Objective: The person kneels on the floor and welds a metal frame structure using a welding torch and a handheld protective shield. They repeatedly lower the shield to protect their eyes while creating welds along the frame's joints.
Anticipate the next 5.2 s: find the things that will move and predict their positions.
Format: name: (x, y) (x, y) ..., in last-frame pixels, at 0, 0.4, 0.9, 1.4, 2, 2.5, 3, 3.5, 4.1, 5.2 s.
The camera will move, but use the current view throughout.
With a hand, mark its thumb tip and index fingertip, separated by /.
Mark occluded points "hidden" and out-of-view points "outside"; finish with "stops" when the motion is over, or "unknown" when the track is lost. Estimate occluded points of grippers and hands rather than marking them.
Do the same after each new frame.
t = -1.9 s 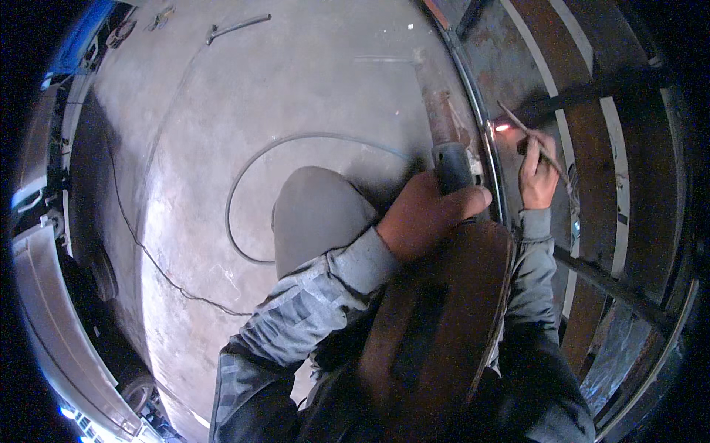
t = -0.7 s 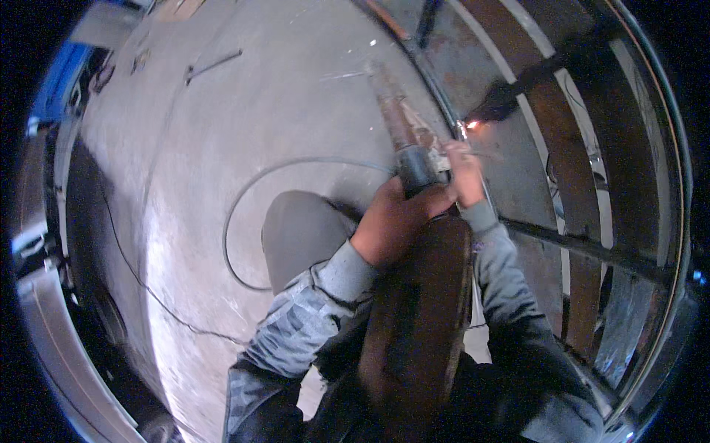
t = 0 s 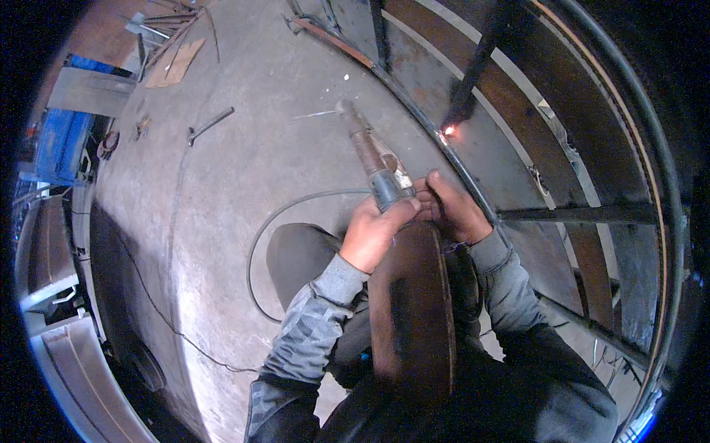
wooden welding shield with dark window: (410, 312) (425, 311) (410, 320) (308, 131) (304, 148) (380, 163) (384, 165) (321, 150) (367, 155) (379, 161)
welding electrode holder: (379, 168) (414, 175) (469, 205) (490, 219) (491, 206) (489, 207) (487, 207) (485, 208) hidden hidden
thin metal chipping rod: (407, 184) (373, 205) (373, 205) (373, 205) hidden hidden hidden hidden hidden hidden
left hand: (418, 203)/(422, 203) (439, 217)/(433, 215) (418, 263)/(416, 245) (262, 166)/(273, 145) (267, 160)/(261, 141) (366, 218)/(355, 159) (368, 212)/(357, 163) (289, 176)/(277, 144) (359, 216)/(335, 151) (364, 204)/(359, 155)
right hand: (432, 179)/(412, 189) (440, 196)/(432, 216) (466, 222)/(465, 209) (487, 237)/(494, 224) (486, 220)/(496, 209) (495, 234)/(502, 217) (498, 235)/(505, 218) (485, 224)/(493, 211) (492, 229)/(498, 213) (498, 245)/(503, 232)

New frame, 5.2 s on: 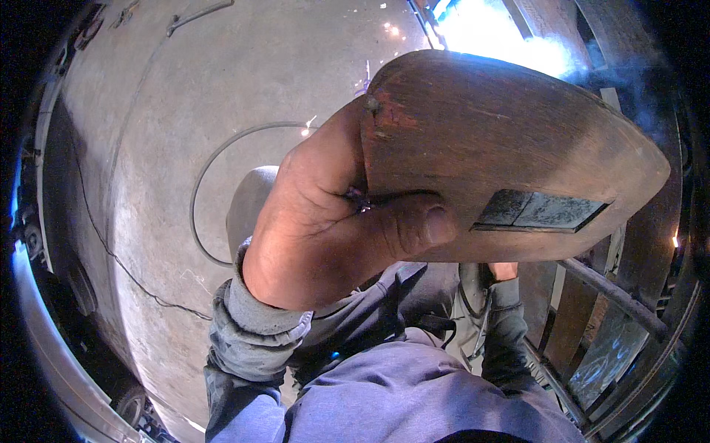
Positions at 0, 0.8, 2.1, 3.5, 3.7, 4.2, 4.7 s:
wooden welding shield with dark window: (510, 161) (511, 161) (510, 163) (378, 74) (401, 81) (506, 163) (507, 163)
left hand: (472, 241)/(446, 116) (464, 265)/(453, 119) (455, 253)/(456, 126) (294, 77)/(280, 31) (330, 98)/(314, 36) (452, 245)/(447, 134) (460, 245)/(458, 135)
right hand: (479, 244)/(486, 231) (479, 243)/(483, 229) (482, 241)/(489, 228) (485, 219)/(494, 208) stops

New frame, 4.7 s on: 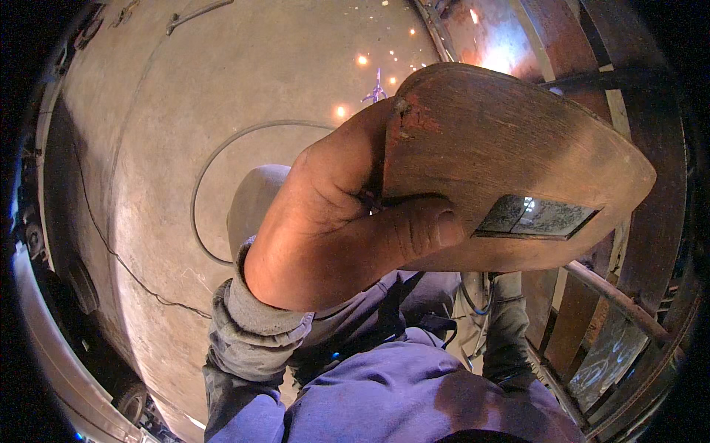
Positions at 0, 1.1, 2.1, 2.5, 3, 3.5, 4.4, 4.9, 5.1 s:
wooden welding shield with dark window: (513, 168) (509, 168) (519, 153) (523, 173) (523, 171) (532, 173) (376, 328) (364, 347) (370, 356)
welding electrode holder: hidden hidden hidden hidden hidden hidden (422, 136) (378, 150) (398, 153)
left hand: (461, 254)/(461, 137) (465, 255)/(457, 129) (454, 216)/(447, 99) (466, 247)/(455, 137) (470, 244)/(460, 133) (457, 206)/(454, 113) (438, 221)/(432, 201) (432, 232)/(428, 219) (443, 243)/(439, 231)
right hand: (484, 222)/(494, 209) (485, 221)/(495, 209) (491, 227)/(503, 212) (489, 220)/(500, 208) (489, 218)/(499, 210) (495, 212)/(502, 205) (459, 188)/(429, 160) (406, 169)/(395, 169) (371, 171)/(373, 168)

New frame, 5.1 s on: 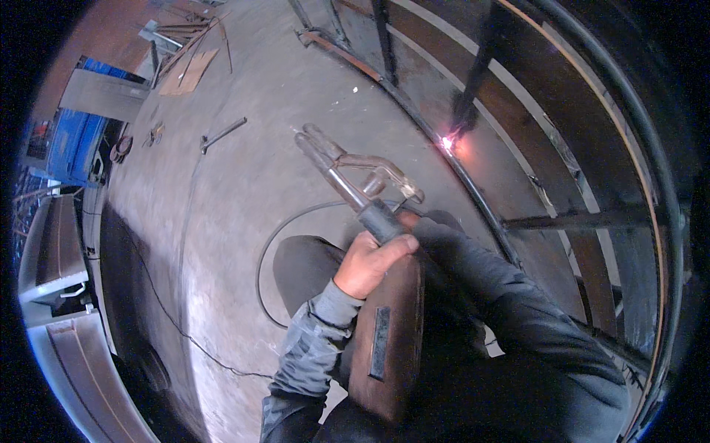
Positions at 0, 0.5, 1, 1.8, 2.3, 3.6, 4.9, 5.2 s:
wooden welding shield with dark window: (388, 338) (384, 340) (391, 340) (400, 340) (405, 336) stops
welding electrode holder: (364, 197) (368, 201) (362, 196) (365, 196) (370, 185) (370, 192) (375, 188) (378, 188)
thin metal chipping rod: hidden hidden (459, 158) (474, 138) (467, 139) (471, 118) (463, 129) (468, 131)
left hand: (411, 241)/(413, 237) (419, 248)/(421, 237) (419, 244)/(419, 238) (421, 235)/(419, 243) (425, 232)/(422, 237) (426, 234)/(425, 233) (429, 231)/(426, 228) (426, 228)/(424, 233)
right hand: (388, 226)/(391, 224) (410, 226)/(414, 225) (452, 159)/(447, 163) (470, 137)/(468, 135) (462, 133)/(461, 131) (458, 118)/(460, 119) (460, 125)/(460, 126) (460, 126)/(459, 126)

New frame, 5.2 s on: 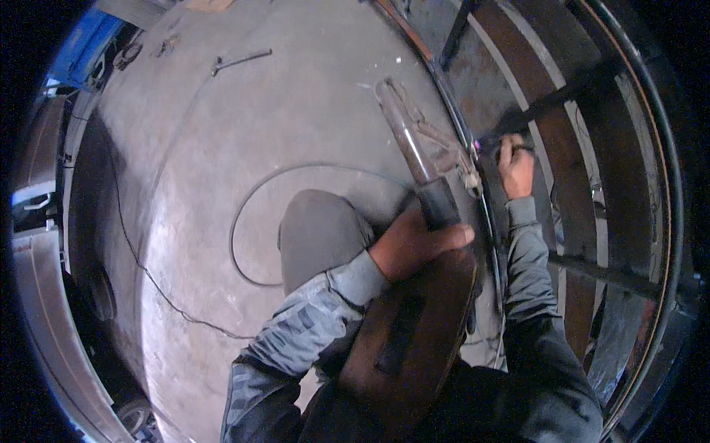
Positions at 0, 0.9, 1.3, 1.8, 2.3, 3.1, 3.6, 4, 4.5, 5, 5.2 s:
thin metal chipping rod: (510, 145) (500, 144) (514, 146) (512, 133) (506, 139) (505, 144) (512, 150) (511, 156) (509, 160) (514, 187) (510, 191)
right hand: (505, 137)/(503, 137) (500, 140)/(499, 140) (508, 138)/(505, 137) (504, 131)/(503, 130) (502, 132)/(501, 132) (504, 139)/(502, 138) (507, 142)/(505, 142) (504, 153)/(502, 152) (504, 155)/(503, 153) (504, 174)/(503, 175) (506, 187)/(504, 185)

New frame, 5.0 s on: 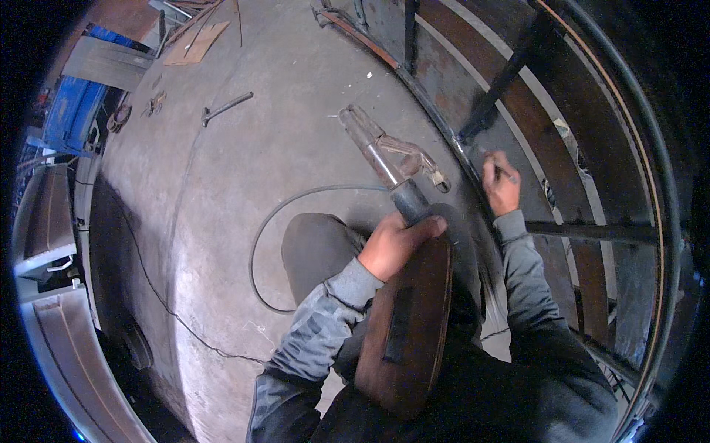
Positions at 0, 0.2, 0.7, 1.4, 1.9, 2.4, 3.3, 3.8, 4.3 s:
wooden welding shield with dark window: (405, 323) (406, 325) (407, 326) (408, 328) (400, 316) (402, 312) (396, 325) (368, 328) (339, 339)
welding electrode holder: (395, 177) (398, 177) (393, 176) (392, 180) (386, 174) (388, 169) (421, 189) (474, 227) (424, 239)
thin metal chipping rod: (498, 168) (496, 174) (481, 167) (494, 143) (491, 143) (472, 178) (444, 218) (473, 244) (381, 249)
left hand: (438, 223)/(434, 230) (441, 224)/(438, 231) (437, 223)/(434, 232) (439, 225)/(433, 232) (430, 218)/(430, 230) (432, 219)/(430, 222) (437, 246)/(433, 242) (388, 218)/(396, 207) (332, 218)/(346, 223)
right hand: (484, 159)/(485, 160) (490, 171)/(488, 169) (485, 162)/(479, 167) (484, 135)/(481, 133) (479, 139)/(477, 137) (455, 174)/(448, 172) (429, 247)/(427, 228) (483, 259)/(453, 243) (446, 251)/(395, 258)

